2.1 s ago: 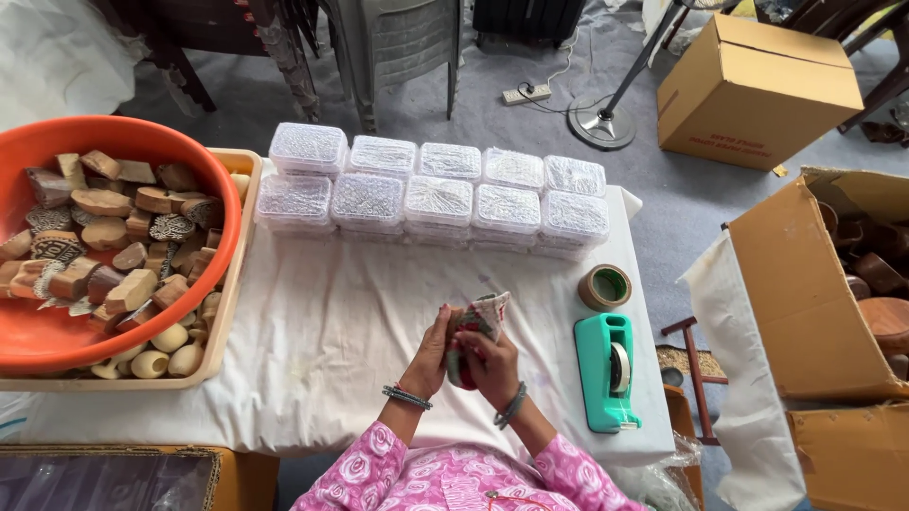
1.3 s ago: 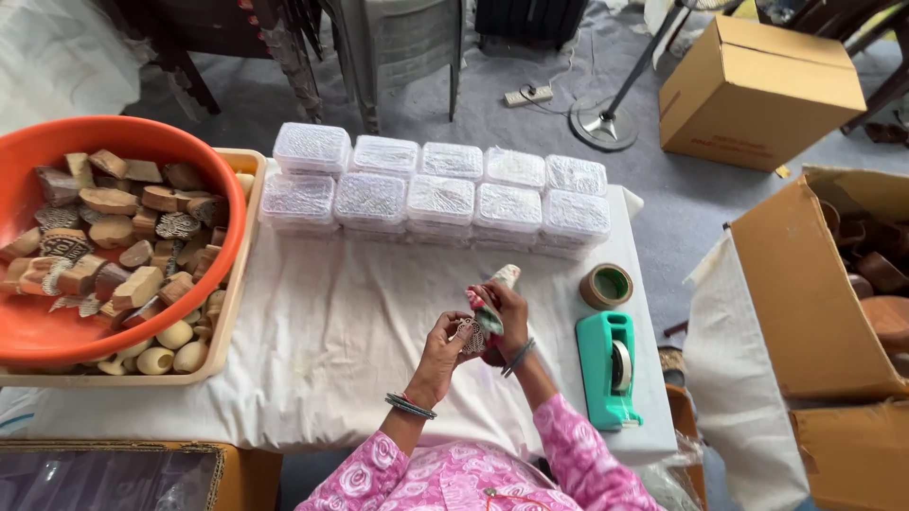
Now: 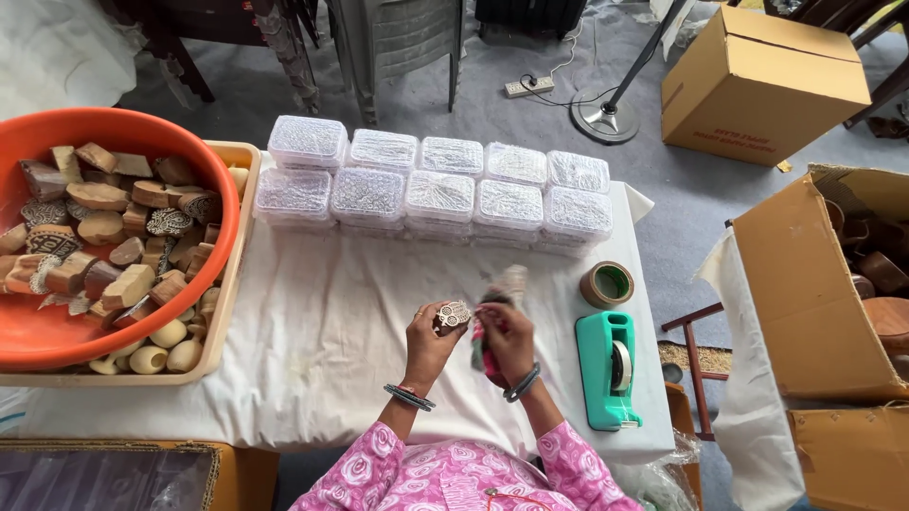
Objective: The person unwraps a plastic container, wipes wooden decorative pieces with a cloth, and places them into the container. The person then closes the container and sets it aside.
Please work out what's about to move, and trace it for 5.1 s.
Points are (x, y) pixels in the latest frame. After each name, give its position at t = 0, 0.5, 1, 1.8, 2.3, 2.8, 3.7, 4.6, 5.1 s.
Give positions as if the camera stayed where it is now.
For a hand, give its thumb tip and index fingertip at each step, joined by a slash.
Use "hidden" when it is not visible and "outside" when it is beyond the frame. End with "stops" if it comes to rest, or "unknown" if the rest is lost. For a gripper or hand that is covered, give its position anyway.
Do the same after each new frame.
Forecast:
red and green patterned cloth: (496, 312) (493, 327) (480, 335) (486, 334) (476, 344) (462, 394) (462, 394) (470, 335) (487, 334)
small carved wooden printing block: (452, 317) (469, 324) (461, 327) (464, 322) (459, 319) (457, 321) (518, 312) stops
left hand: (458, 326)/(452, 300) (462, 323)/(472, 315) (456, 323)/(461, 314) (461, 325)/(453, 313) (457, 316)/(447, 309) (445, 319)/(440, 313) (306, 303)/(311, 300) (191, 224)/(179, 179) (124, 238)/(130, 233)
right hand: (478, 323)/(476, 312) (487, 312)/(492, 298) (486, 325)/(482, 311) (467, 343)/(486, 304) (470, 341)/(480, 313) (476, 349)/(486, 317) (490, 331)/(514, 308) (470, 340)/(484, 323) (486, 342)/(492, 333)

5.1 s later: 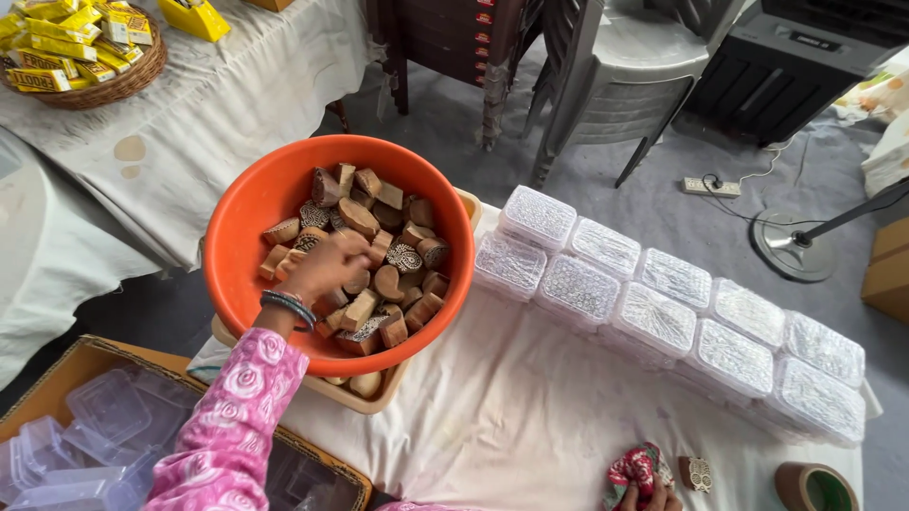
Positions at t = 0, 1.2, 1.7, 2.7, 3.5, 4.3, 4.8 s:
red and green patterned cloth: (635, 474) (627, 467) (660, 412) (676, 424) (637, 481) (695, 447) (657, 459)
long leaf-shaped wooden printing block: (358, 217) (542, 363) (621, 423) (643, 437) (627, 417) (642, 436) (638, 417)
left hand: (370, 271)/(373, 266) (530, 342)/(550, 352) (617, 393)/(634, 396) (633, 407)/(651, 417) (611, 390)/(633, 415) (627, 426)/(618, 424) (624, 423)/(638, 418)
right hand: (629, 480)/(640, 474) (642, 458)/(650, 456) (665, 405)/(670, 399) (692, 407)/(692, 398) (638, 485)/(639, 477) (707, 448)/(712, 437) (664, 445)/(667, 437)

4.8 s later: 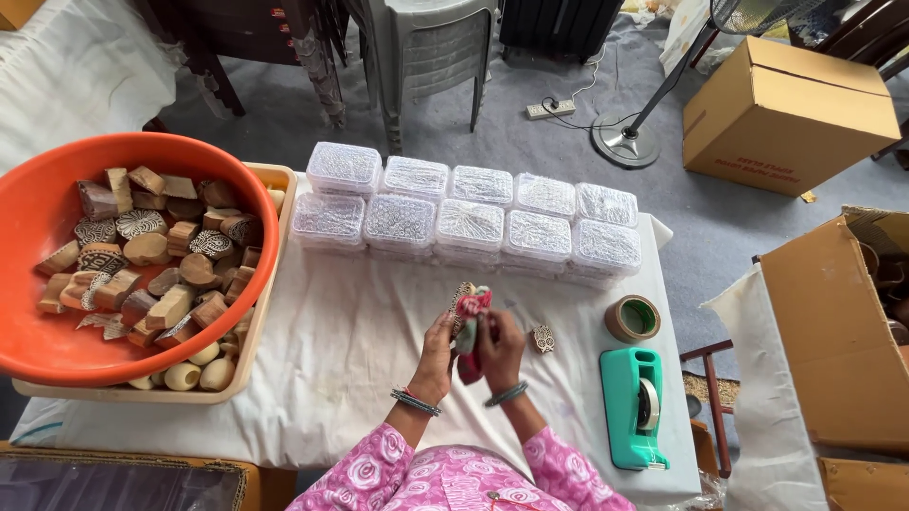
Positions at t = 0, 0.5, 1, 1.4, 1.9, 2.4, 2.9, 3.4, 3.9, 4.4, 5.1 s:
red and green patterned cloth: (472, 329) (460, 335) (487, 305) (477, 308) (482, 331) (482, 320) (480, 311) (481, 343) (507, 325) (490, 364) (485, 349)
long leaf-shaped wooden printing block: (460, 304) (465, 301) (470, 312) (463, 302) (451, 318) (465, 326) (468, 313) (471, 325) (486, 325) (457, 314) (474, 327)
left hand: (450, 313)/(463, 305) (451, 317)/(462, 304) (462, 315)/(475, 304) (473, 316)/(470, 294) (464, 312)/(454, 305) (466, 312)/(474, 307) (466, 315)/(475, 308) (470, 329)/(466, 302) (474, 330)/(476, 328) (453, 321)/(458, 313) (469, 318)/(470, 300)
right hand: (480, 317)/(482, 310) (465, 345)/(464, 328) (497, 296)/(500, 280) (486, 302)/(485, 299) (488, 337)/(500, 311) (496, 335)/(496, 321) (485, 325)/(491, 305) (468, 358)/(489, 334) (512, 328)/(510, 327) (490, 370)/(488, 355) (495, 322)/(486, 328)

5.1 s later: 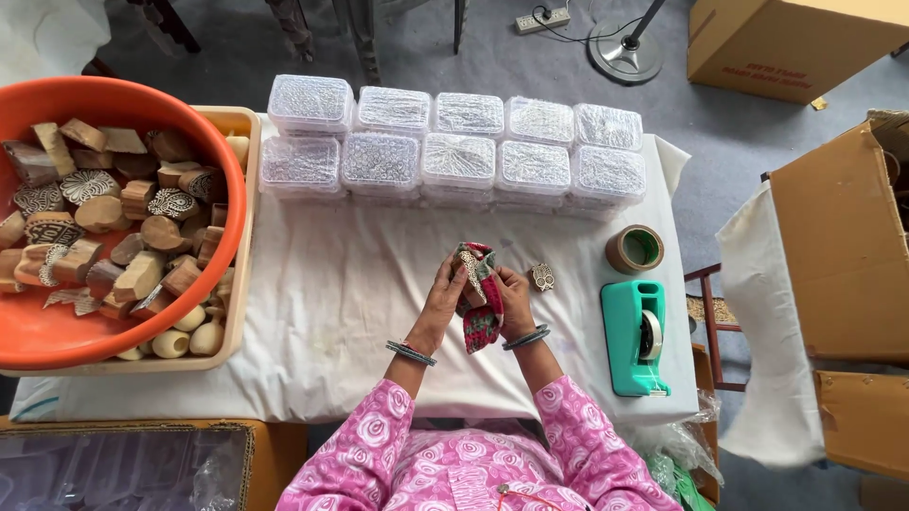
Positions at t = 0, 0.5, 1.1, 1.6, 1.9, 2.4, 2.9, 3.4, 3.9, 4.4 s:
red and green patterned cloth: (481, 298) (488, 295) (506, 282) (499, 277) (488, 271) (501, 281) (486, 294) (491, 315) (486, 265) (492, 273)
long leaf-shaped wooden printing block: (469, 277) (474, 277) (468, 275) (495, 274) (476, 290) (491, 272) (477, 268) (466, 268) (479, 280) (479, 279)
left hand: (462, 268)/(463, 248) (467, 278)/(474, 262) (467, 275)/(463, 271) (480, 279)/(493, 278) (471, 274)/(482, 270) (488, 285)/(486, 278) (461, 264)/(490, 276) (453, 256)/(464, 258) (468, 256)/(479, 245) (469, 261)/(477, 250)
right hand: (490, 270)/(481, 277) (492, 270)/(497, 278) (514, 267)/(512, 262) (509, 263)/(512, 274) (496, 300)/(495, 286) (514, 278)/(505, 278) (497, 283)/(500, 278) (495, 313)/(492, 303) (496, 250)/(493, 238) (497, 258)/(498, 249)

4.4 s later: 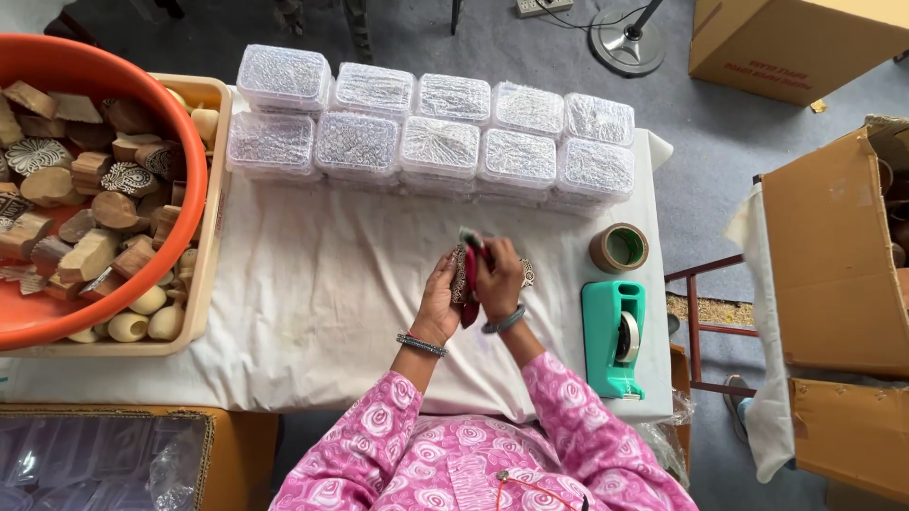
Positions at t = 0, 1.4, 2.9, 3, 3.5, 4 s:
red and green patterned cloth: (472, 273) (474, 313) (474, 310) (486, 333) (495, 358) (495, 358)
long leaf-shaped wooden printing block: (459, 277) (449, 273) (449, 267) (438, 266) (487, 280) (495, 276)
left hand: (450, 258)/(459, 246) (446, 268)/(449, 257) (456, 285)/(438, 250) (450, 283)/(430, 251) (476, 304)/(471, 261) (507, 334)/(508, 288)
right hand: (478, 257)/(480, 248) (484, 314)/(480, 295) (486, 304)/(481, 288) (493, 325)/(490, 310) (490, 298)/(497, 291) (494, 280)/(499, 273)

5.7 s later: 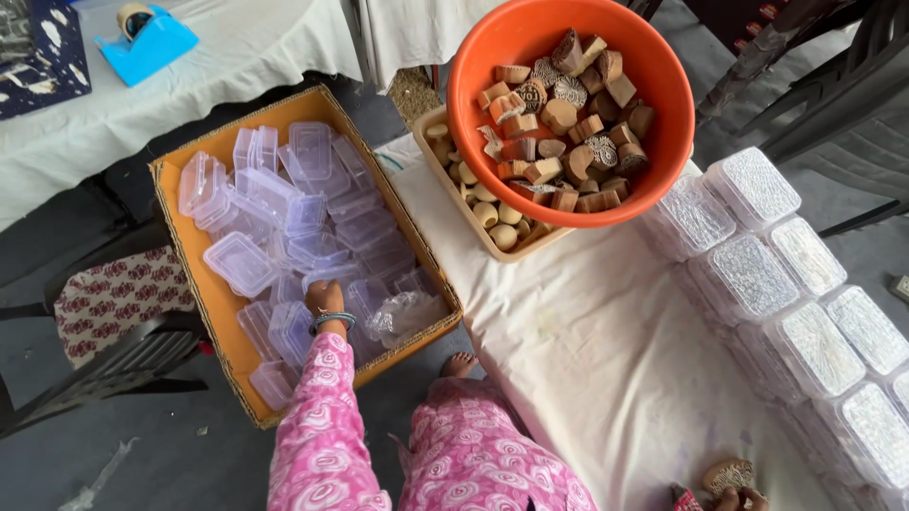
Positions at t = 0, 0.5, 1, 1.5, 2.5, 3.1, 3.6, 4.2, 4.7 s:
red and green patterned cloth: (686, 501) (686, 501) (686, 501) outside (724, 413) (719, 406) (723, 432) (700, 422) (688, 404)
clear plastic container with hinged lid: (308, 234) (310, 240) (320, 248) (541, 295) (712, 407) (688, 400) (695, 399) (719, 407) (733, 393)
left hand: (334, 275)/(326, 278) (317, 252)/(286, 270) (302, 275)/(289, 276) (507, 303)/(515, 280) (661, 422)/(693, 399) (648, 391)/(682, 383) (663, 383)/(697, 372) (694, 382)/(702, 378) (708, 377)/(720, 367)

